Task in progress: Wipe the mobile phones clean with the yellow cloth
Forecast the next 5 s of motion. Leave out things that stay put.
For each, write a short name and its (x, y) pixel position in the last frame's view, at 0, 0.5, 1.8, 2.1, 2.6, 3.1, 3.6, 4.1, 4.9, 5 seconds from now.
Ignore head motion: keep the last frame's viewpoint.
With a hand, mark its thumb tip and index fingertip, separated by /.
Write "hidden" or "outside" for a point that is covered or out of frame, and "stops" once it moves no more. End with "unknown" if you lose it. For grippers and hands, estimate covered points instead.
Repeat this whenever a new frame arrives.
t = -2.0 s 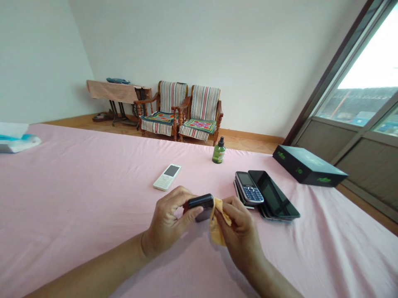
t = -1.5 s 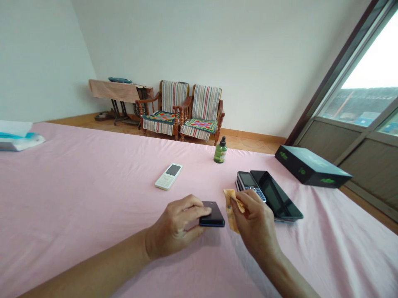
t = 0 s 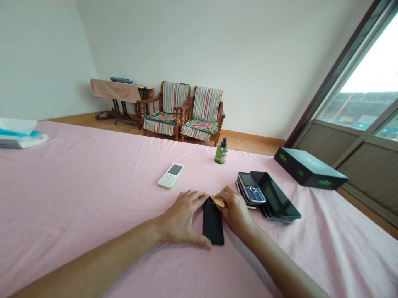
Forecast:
yellow cloth: (218, 201) (217, 214) (211, 223) (213, 242) (227, 245) (217, 237) (218, 239) (219, 212) stops
left hand: (213, 251)/(214, 199) (213, 252)/(209, 189) (207, 252)/(209, 184) (208, 252)/(209, 185) (210, 253)/(211, 188) (210, 261)/(213, 189) stops
right hand: (218, 200)/(213, 206) (221, 216)/(212, 222) (211, 223)/(200, 227) (211, 240)/(204, 249) (226, 241)/(220, 247) (221, 239)/(210, 241) (221, 243)/(213, 248) (225, 215)/(218, 217) (224, 209)/(213, 212) (225, 209)/(214, 212)

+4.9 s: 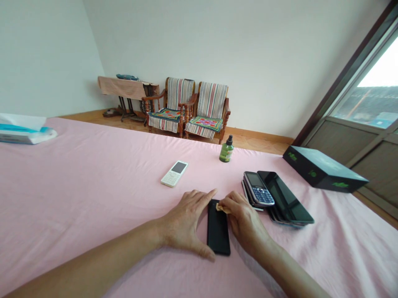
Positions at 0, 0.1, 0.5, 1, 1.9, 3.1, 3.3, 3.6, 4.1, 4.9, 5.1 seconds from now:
left hand: (216, 264)/(220, 191) (216, 264)/(219, 191) (216, 264)/(221, 191) (215, 264)/(221, 191) (215, 265)/(216, 200) (223, 260)/(218, 240) stops

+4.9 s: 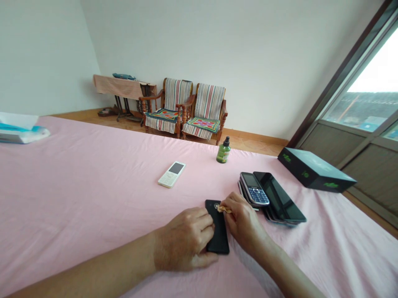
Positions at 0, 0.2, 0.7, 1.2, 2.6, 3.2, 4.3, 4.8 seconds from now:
yellow cloth: (224, 209) (220, 208) (219, 206) (214, 209) (224, 217) (231, 231) (214, 203) (214, 235)
left hand: (219, 257)/(214, 240) (219, 257)/(213, 242) (218, 257)/(213, 240) (218, 258)/(212, 240) (220, 256)/(213, 240) (217, 254)/(209, 245) (218, 254)/(204, 248) (216, 260)/(209, 232)
right hand: (230, 213)/(219, 214) (228, 213)/(216, 214) (226, 210)/(214, 212) (217, 207)/(210, 214) (227, 219)/(217, 225) (237, 237)/(223, 240) (221, 208)/(207, 207) (223, 238)/(210, 248)

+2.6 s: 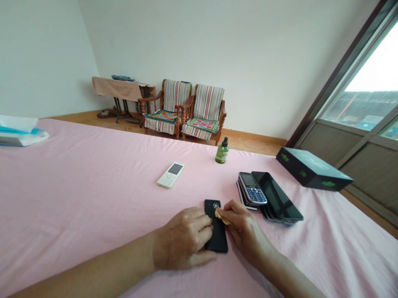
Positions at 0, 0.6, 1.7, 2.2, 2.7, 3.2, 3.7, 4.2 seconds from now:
black keypad phone: (216, 225) (215, 225) (215, 224) (214, 222) (215, 225) (210, 217) (212, 213) (210, 211)
yellow cloth: (222, 217) (229, 231) (212, 203) (212, 234) (231, 231) (229, 228) (225, 207) (226, 222)
left hand: (218, 255)/(211, 240) (216, 253)/(208, 244) (216, 253)/(203, 248) (214, 259)/(207, 232) (216, 264)/(215, 225) (211, 243)/(216, 220) (205, 234)/(215, 218) (203, 224)/(218, 202)
right hand: (225, 219)/(216, 225) (235, 236)/(221, 239) (219, 208)/(206, 207) (221, 238)/(209, 247) (224, 229)/(215, 231) (216, 213)/(211, 215) (223, 207)/(214, 202) (227, 226)/(211, 219)

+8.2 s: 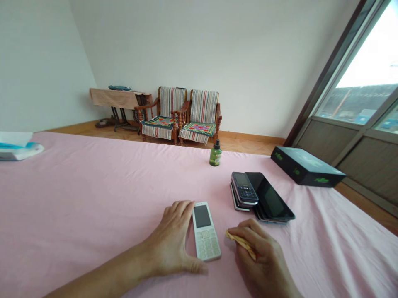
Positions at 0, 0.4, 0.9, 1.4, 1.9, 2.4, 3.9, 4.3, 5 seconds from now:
yellow cloth: (241, 243) (241, 243) (221, 219) (207, 219) (221, 241) (223, 242) (215, 243) (217, 232) (218, 231)
white keypad phone: (205, 231) (211, 240) (210, 241) (209, 243) (210, 241) (210, 241) (209, 244) (214, 241) (213, 238)
left hand: (207, 274)/(203, 205) (210, 286)/(207, 209) (209, 283)/(208, 214) (210, 281)/(209, 218) (213, 291)/(211, 223) (215, 290)/(211, 232) (206, 256)/(214, 227) (203, 243)/(209, 232) (210, 275)/(207, 272)
right hand: (235, 240)/(228, 240) (236, 241)/(227, 239) (224, 220)/(215, 223) (211, 219)/(202, 223) (221, 241)/(213, 247) (218, 242)/(213, 251) (214, 244)/(205, 251) (221, 234)/(210, 239) (219, 234)/(209, 236)

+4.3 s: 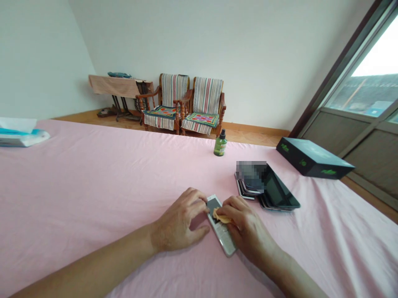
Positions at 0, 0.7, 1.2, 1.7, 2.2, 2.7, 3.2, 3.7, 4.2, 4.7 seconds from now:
yellow cloth: (222, 217) (223, 217) (220, 232) (222, 217) (220, 214) (219, 233) (234, 218) (221, 220) (231, 221) (231, 231)
white keypad phone: (220, 225) (219, 223) (218, 218) (219, 217) (218, 217) (217, 213) (218, 217) stops
left hand: (208, 226)/(215, 217) (216, 255)/(213, 252) (219, 252)/(211, 251) (217, 245)/(212, 244) (216, 245)/(213, 245) (217, 243)/(212, 243) (214, 249)/(220, 218) (214, 253)/(223, 220) stops
right hand: (226, 219)/(215, 223) (224, 219)/(214, 220) (222, 233)/(219, 244) (226, 219)/(218, 222) (222, 219)/(214, 222) (221, 234)/(215, 242) (233, 220)/(224, 222) (222, 221)/(216, 227) (230, 221)/(223, 225) (234, 231)/(225, 238)

